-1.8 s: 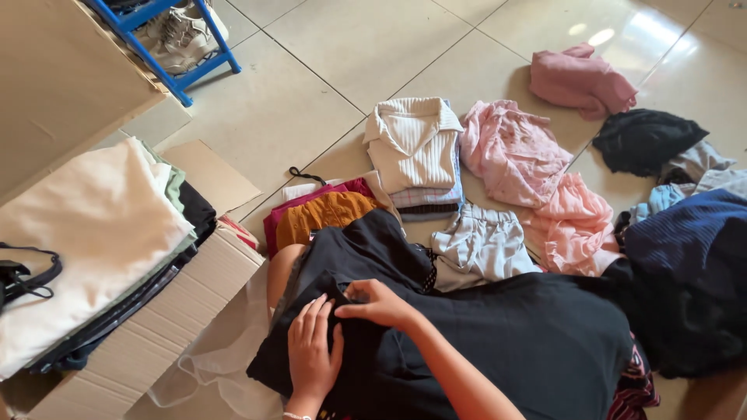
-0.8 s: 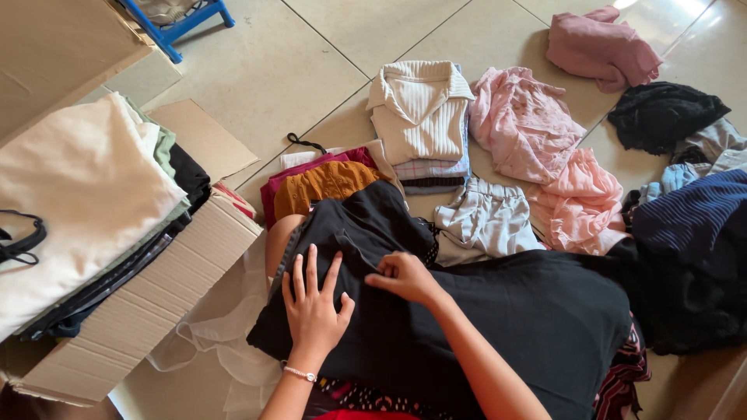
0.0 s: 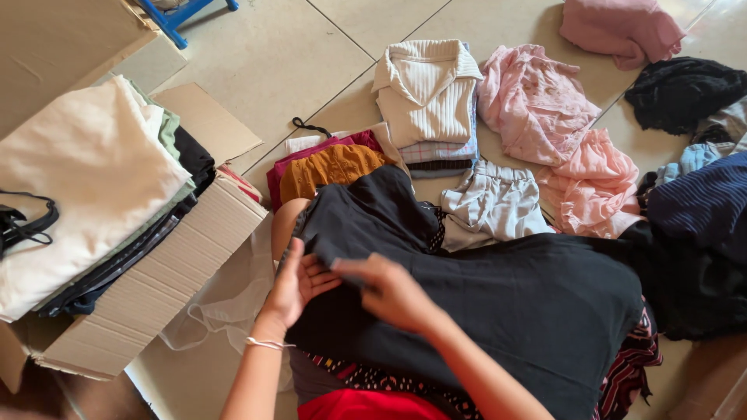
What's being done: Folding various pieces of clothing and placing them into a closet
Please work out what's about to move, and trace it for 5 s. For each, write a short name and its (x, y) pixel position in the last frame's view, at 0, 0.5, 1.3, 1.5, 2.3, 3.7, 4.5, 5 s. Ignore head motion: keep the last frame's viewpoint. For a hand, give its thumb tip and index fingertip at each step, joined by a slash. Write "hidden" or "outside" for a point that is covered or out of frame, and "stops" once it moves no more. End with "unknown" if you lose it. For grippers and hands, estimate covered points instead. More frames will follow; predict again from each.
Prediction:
black V-neck shirt: (467, 309) (458, 309) (431, 303) (455, 299) (438, 325) (435, 320) (429, 317) (438, 323)
left hand: (296, 240)/(334, 251) (289, 299)/(290, 257) (385, 184)/(371, 168) (397, 168)/(396, 160) (290, 261)/(293, 260) (282, 208)/(279, 204) (286, 217)/(278, 206) (336, 347)/(340, 282)
right hand: (363, 296)/(336, 269) (358, 353)/(332, 317) (600, 251)/(625, 253) (620, 248)/(634, 245) (642, 385)/(634, 364) (637, 309)/(640, 333) (660, 323)/(662, 356) (642, 390)/(640, 375)

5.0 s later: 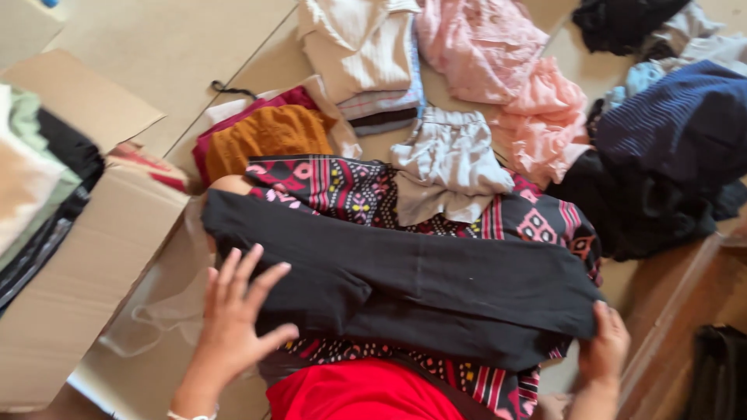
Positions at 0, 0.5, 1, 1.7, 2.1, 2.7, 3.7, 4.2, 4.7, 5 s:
black V-neck shirt: (397, 286) (400, 284) (373, 285) (391, 285) (392, 280) (381, 280) (394, 285) (373, 292) (368, 279) (376, 278)
left hand: (289, 332)/(279, 266) (243, 324)/(260, 288) (248, 293)/(249, 295) (250, 190)/(252, 190) (253, 185)/(247, 175) (278, 238)/(283, 202) (252, 280)/(257, 253) (252, 268)/(245, 247) (309, 321)/(317, 268) (420, 314)/(426, 278)
right hand: (594, 315)/(592, 301) (579, 309)/(575, 305) (573, 314)/(574, 306) (611, 268)/(590, 266) (585, 285)/(581, 263) (557, 312)/(585, 273) (352, 246)/(340, 237) (432, 266)/(427, 242) (552, 302)/(539, 314) (549, 318)/(548, 305)

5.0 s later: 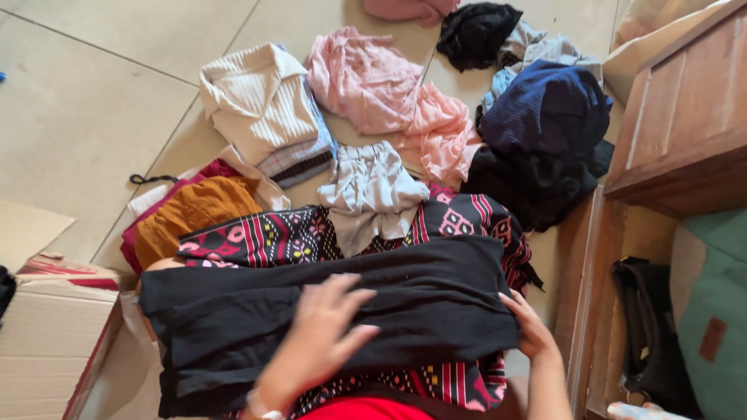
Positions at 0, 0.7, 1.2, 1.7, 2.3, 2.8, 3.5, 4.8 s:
black V-neck shirt: (333, 313) (297, 312) (241, 338) (254, 332) (170, 382) (204, 367) (219, 355) (213, 349)
left hand: (371, 329)/(370, 295) (325, 309)/(334, 292) (182, 351)/(188, 327) (157, 357)/(131, 325) (112, 345)/(179, 295) (136, 350)/(162, 335) (127, 328)/(132, 330) (129, 336)/(138, 336)
right hand: (501, 298)/(498, 288) (352, 377)/(341, 293) (352, 327)/(348, 313) (342, 313)/(354, 287) outside outside (243, 274)/(244, 264) (228, 269)/(231, 254)

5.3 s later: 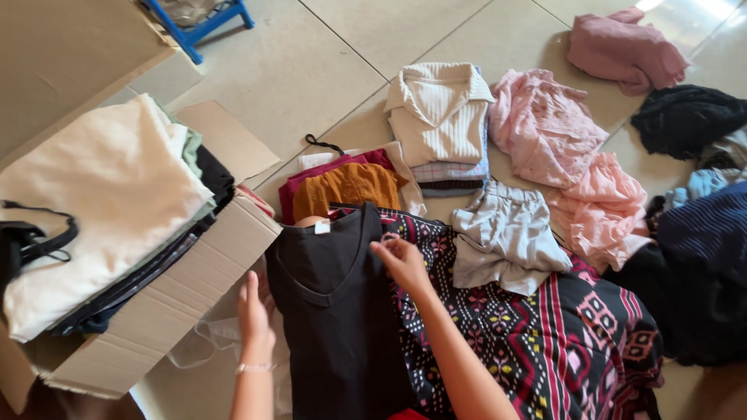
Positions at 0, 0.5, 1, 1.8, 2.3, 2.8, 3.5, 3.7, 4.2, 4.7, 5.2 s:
black V-neck shirt: (338, 317) (343, 310) (469, 282) (452, 105) (459, 114) stops
light gray shorts: (507, 236) (507, 236) (507, 236) (507, 236) (499, 244) (527, 236) (562, 303) (570, 278) (603, 232) (582, 262) (572, 257)
left hand: (256, 274)/(262, 272) (283, 367)/(274, 340) (382, 284)/(376, 241) (401, 163)/(392, 142) (436, 238)/(436, 220) (504, 253)/(477, 209) (519, 293)/(530, 270) (545, 245)/(530, 249) (551, 170)/(513, 145) (552, 213)/(540, 194) (504, 223)/(520, 212)
right hand: (371, 249)/(380, 255) (376, 335)/(366, 310) (487, 281)/(475, 258) (472, 158)/(482, 141) (496, 244)/(546, 223) (527, 253)/(535, 220) (591, 314)/(575, 261) (577, 266)/(594, 223) (582, 203)/(609, 172) (568, 198)/(601, 166) (575, 253)/(582, 223)

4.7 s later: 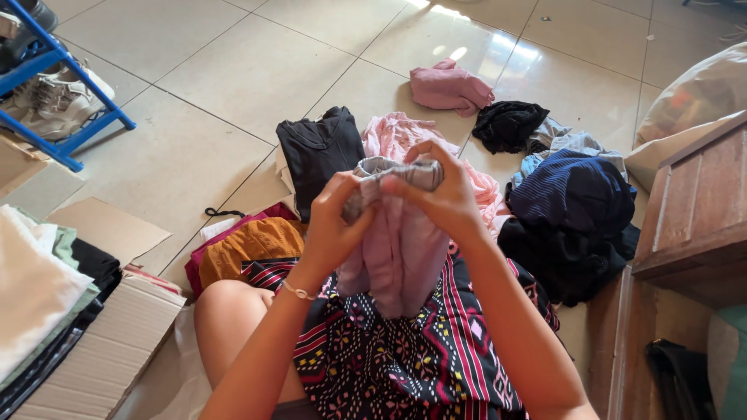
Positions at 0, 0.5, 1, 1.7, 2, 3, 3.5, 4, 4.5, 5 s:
light gray shorts: (394, 233) (388, 233) (371, 247) (372, 254) (371, 258) (369, 251) (344, 247) (318, 230) (375, 226) (382, 218)
left hand: (378, 207)/(364, 195) (340, 224)/(347, 211) (331, 239)/(352, 215) (341, 264)/(349, 257) (332, 265)/(342, 257) (330, 238)/(342, 233) (312, 213)/(333, 186) (259, 179)/(272, 149) (283, 179)/(291, 178) (357, 185)/(355, 186)
right hand: (383, 192)/(399, 164) (413, 234)/(409, 210) (418, 245)/(399, 239) (391, 249)/(387, 222) (394, 246)/(391, 236) (416, 249)/(390, 223) (416, 263)/(390, 230) (405, 258)/(412, 245) (460, 192)/(460, 182) (424, 190)/(430, 185)

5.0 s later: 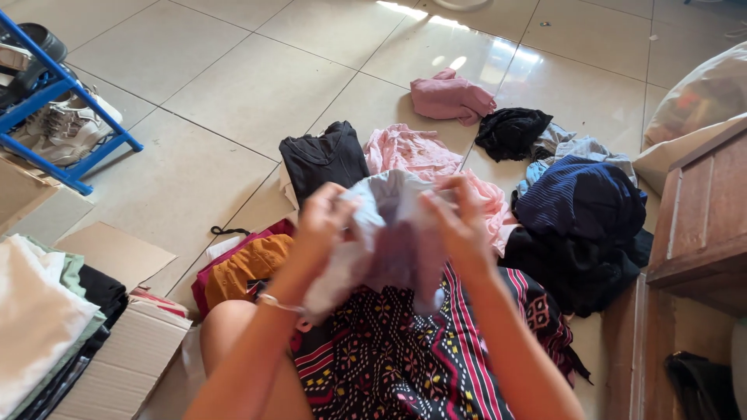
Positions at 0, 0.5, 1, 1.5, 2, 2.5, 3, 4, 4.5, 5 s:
light gray shorts: (383, 237) (405, 247) (401, 246) (344, 295) (294, 340) (292, 352) (294, 352) (303, 361) (302, 368) (290, 362)
left hand: (358, 201)/(357, 201) (389, 252)/(362, 173) (377, 217)/(374, 198) (246, 306)/(265, 295) (204, 390)/(208, 385) outside/(196, 412) (365, 390)/(350, 349) (291, 322)/(295, 298) (337, 350)/(331, 329) (331, 341)/(345, 329)
right hand: (426, 204)/(432, 198) (426, 222)/(434, 199) (452, 209)/(448, 188) (297, 387)/(301, 364) (338, 349)/(327, 340) (401, 368)/(391, 336) (353, 267)/(341, 248) (383, 312)/(393, 318) (367, 322)/(371, 337) (349, 334)/(350, 315)

